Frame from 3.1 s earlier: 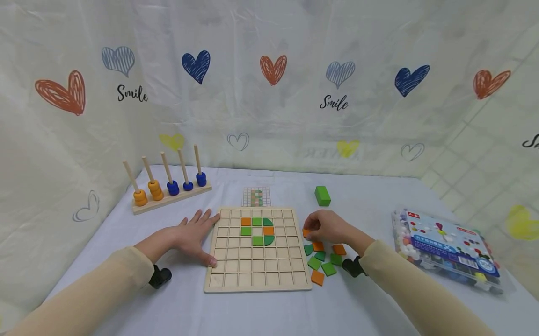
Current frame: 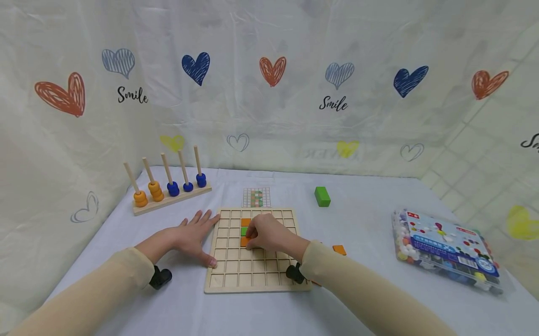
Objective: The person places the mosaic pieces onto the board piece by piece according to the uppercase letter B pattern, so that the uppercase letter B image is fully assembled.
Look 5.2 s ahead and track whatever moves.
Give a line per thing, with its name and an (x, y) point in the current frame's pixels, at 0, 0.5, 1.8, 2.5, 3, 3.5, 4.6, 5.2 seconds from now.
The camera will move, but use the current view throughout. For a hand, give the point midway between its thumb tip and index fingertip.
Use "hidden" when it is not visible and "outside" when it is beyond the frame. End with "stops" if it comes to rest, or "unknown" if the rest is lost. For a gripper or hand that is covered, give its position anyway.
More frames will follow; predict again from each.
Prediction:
light green square tile: (336, 260) (336, 260) (336, 260) (336, 260) (336, 259) (331, 251) (289, 234) (259, 247)
right hand: (252, 246) (252, 245) (325, 242) (337, 249) (339, 262) (338, 257) (296, 238) (264, 249)

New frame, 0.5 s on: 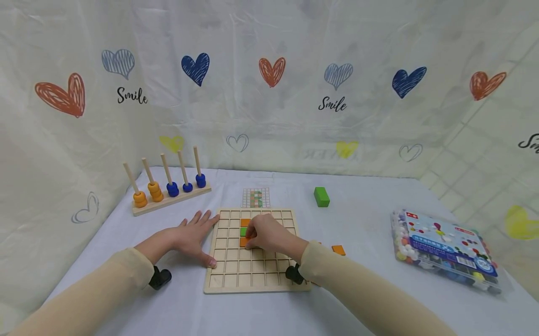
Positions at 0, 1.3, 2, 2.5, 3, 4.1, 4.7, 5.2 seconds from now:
light green square tile: (335, 260) (335, 260) (335, 260) (335, 259) (330, 252) (289, 234) (258, 247) (248, 252)
right hand: (252, 246) (324, 242) (336, 249) (339, 262) (338, 257) (295, 238) (264, 249) (255, 255)

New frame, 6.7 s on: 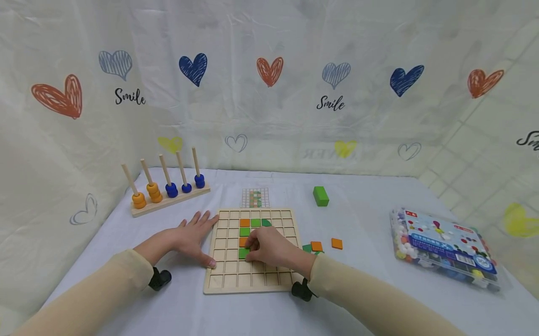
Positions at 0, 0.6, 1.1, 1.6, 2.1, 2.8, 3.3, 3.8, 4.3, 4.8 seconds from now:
orange square tile: (337, 244) (337, 244) (337, 243) (337, 242) (337, 243) (325, 236) (292, 239) (264, 246) (259, 252) (258, 253)
right hand: (252, 257) (265, 253) (309, 240) (340, 242) (345, 246) (334, 240) (301, 241) (273, 249) (267, 256) (266, 258)

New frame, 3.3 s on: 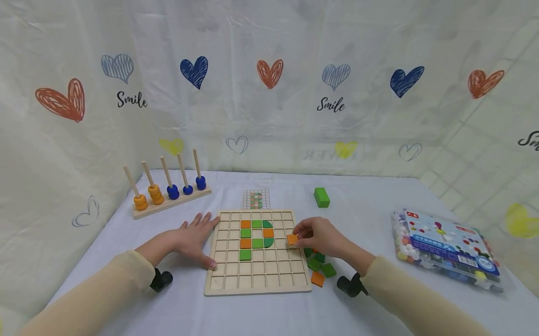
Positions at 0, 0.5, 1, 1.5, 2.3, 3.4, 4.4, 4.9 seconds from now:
orange square tile: (292, 240) (265, 247) (260, 253) stops
right hand: (301, 242) (274, 250) (267, 257) (267, 259) (266, 258) (317, 243) (315, 253) (315, 253)

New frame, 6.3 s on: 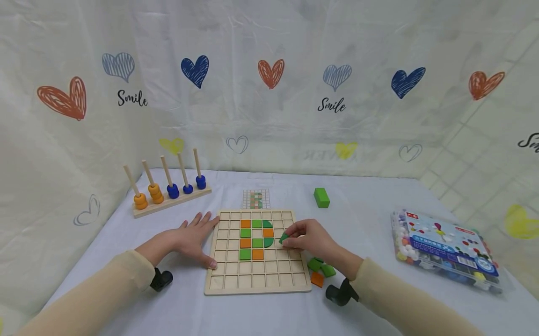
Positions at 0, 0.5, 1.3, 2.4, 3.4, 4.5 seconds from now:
dark green quarter-circle tile: (284, 239) (272, 251) stops
right hand: (290, 241) (276, 251) (275, 256) (281, 253) (324, 248) (325, 243)

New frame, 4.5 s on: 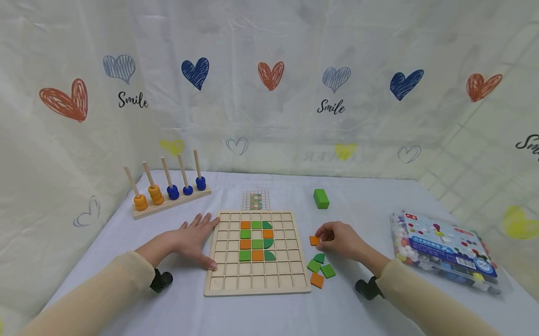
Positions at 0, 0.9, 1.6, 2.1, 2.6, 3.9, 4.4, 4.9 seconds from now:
orange square tile: (314, 241) (267, 260) (246, 268) stops
right hand: (324, 244) (275, 263) (254, 274) (251, 272) (252, 271) (325, 255) (336, 274) (336, 273)

